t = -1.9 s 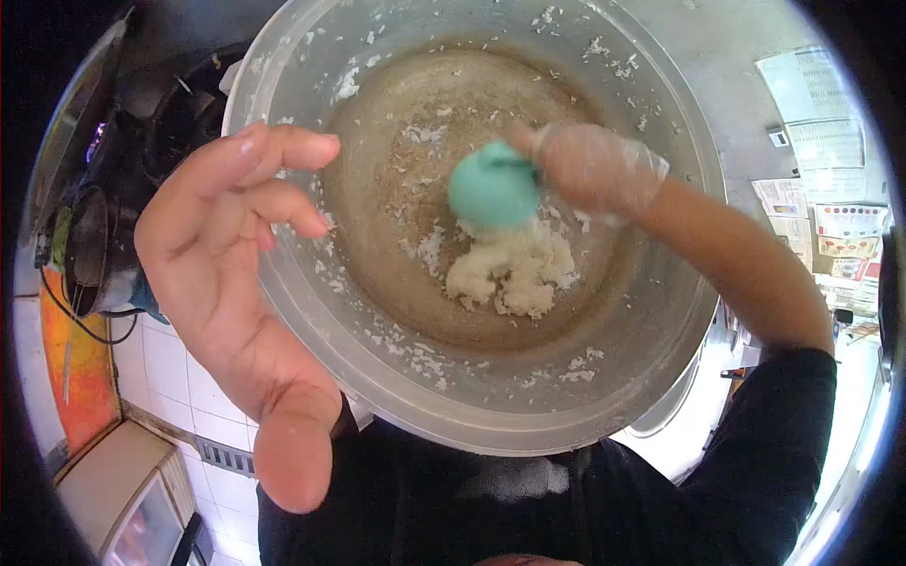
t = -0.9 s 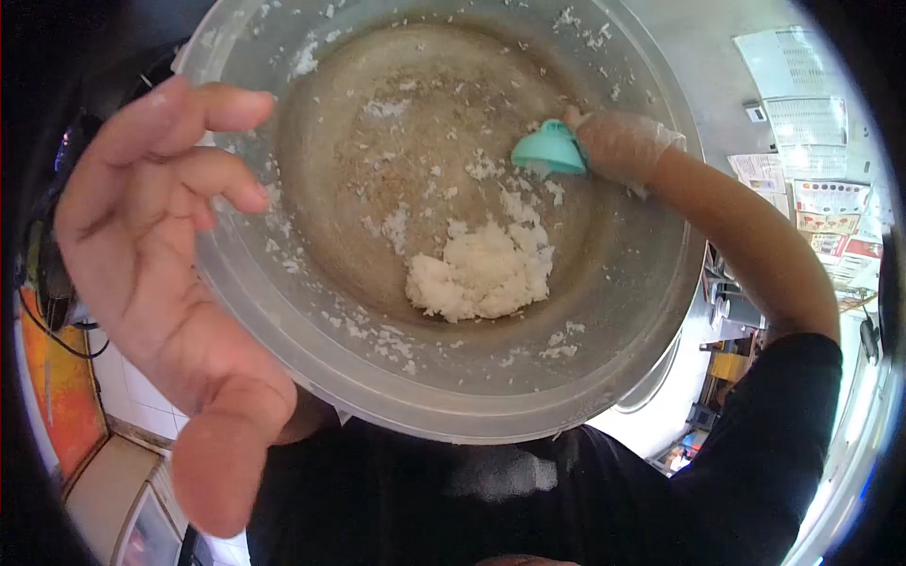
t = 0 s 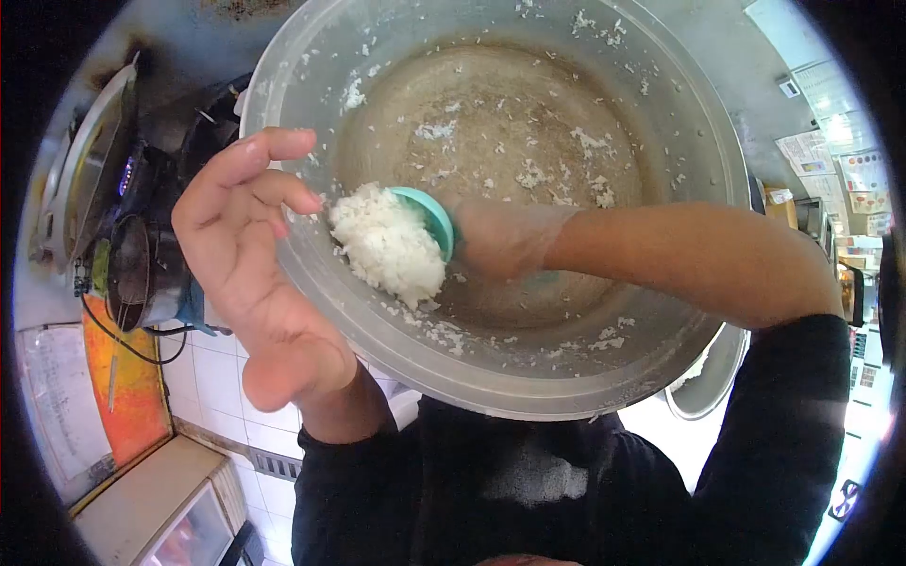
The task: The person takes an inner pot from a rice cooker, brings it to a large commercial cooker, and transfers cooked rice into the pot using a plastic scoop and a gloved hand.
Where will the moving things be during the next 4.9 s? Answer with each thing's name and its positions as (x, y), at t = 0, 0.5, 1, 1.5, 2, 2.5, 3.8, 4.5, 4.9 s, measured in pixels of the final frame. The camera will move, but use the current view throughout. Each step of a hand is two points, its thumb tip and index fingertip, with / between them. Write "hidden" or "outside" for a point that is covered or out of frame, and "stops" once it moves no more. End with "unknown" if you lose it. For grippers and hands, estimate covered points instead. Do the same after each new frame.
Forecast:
teal plastic scoop: (428, 221) (547, 213) (755, 287) (730, 373) (789, 238) (396, 98) (460, 99) (393, 85) (410, 256)
large clump of cooked rice: (386, 243) (486, 228) (792, 316) (675, 389) (675, 389) hidden hidden hidden hidden
left hand: (256, 467)/(252, 141) (254, 469)/(239, 141) (185, 368)/(207, 146) (123, 305)/(164, 148) (202, 442)/(205, 163) (230, 492)/(202, 185) (262, 484)/(202, 186) (231, 470)/(206, 180) (217, 474)/(201, 185)
right hand: (446, 250)/(432, 227) (546, 256)/(492, 226) (776, 347)/(770, 323) (735, 387)/(745, 371) (802, 259)/(815, 217) (450, 95)/(447, 84) (504, 82)/(501, 66) (422, 111)/(420, 98) (440, 212)/(429, 206)

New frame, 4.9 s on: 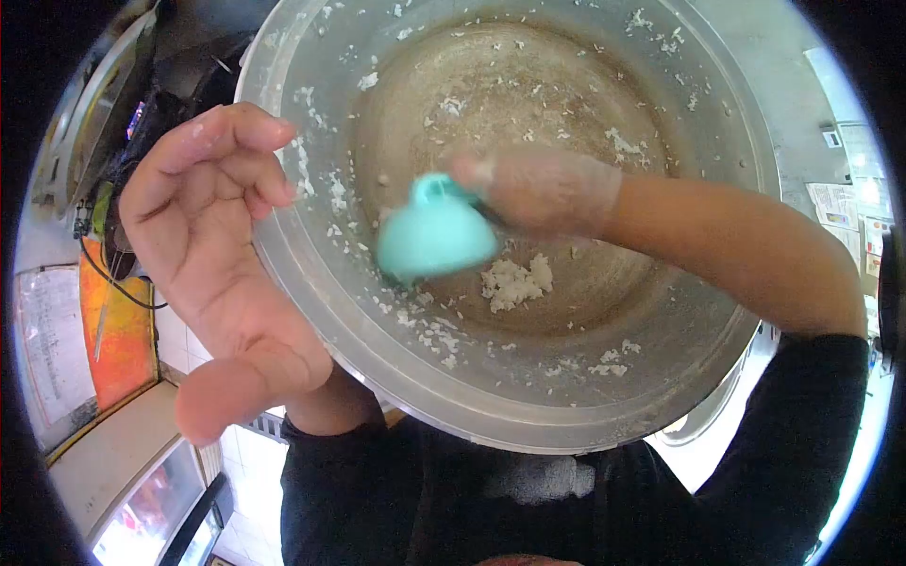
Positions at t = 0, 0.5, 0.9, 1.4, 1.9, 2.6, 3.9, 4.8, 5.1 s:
teal plastic scoop: (435, 233) (570, 88) (576, 182) (639, 209) (603, 191) (408, 205) (494, 277) (719, 389) (727, 407)
small clump of cooked rice: (517, 282) (517, 282) (517, 282) (517, 282) (517, 282) (410, 237) (512, 331) hidden hidden
left hand: (202, 489)/(202, 123) (216, 497)/(193, 118) (200, 483)/(189, 115) (193, 483)/(249, 126) (186, 483)/(237, 138) (184, 482)/(203, 125) (196, 473)/(218, 134) (148, 335)/(139, 220) outside
right hand: (474, 191)/(463, 183) (608, 93)/(604, 79) (630, 167)/(626, 145) (654, 213)/(652, 189) (647, 192)/(648, 173) (452, 245)/(453, 231) (557, 289)/(539, 263) (720, 413)/(732, 401) (726, 428)/(742, 410)

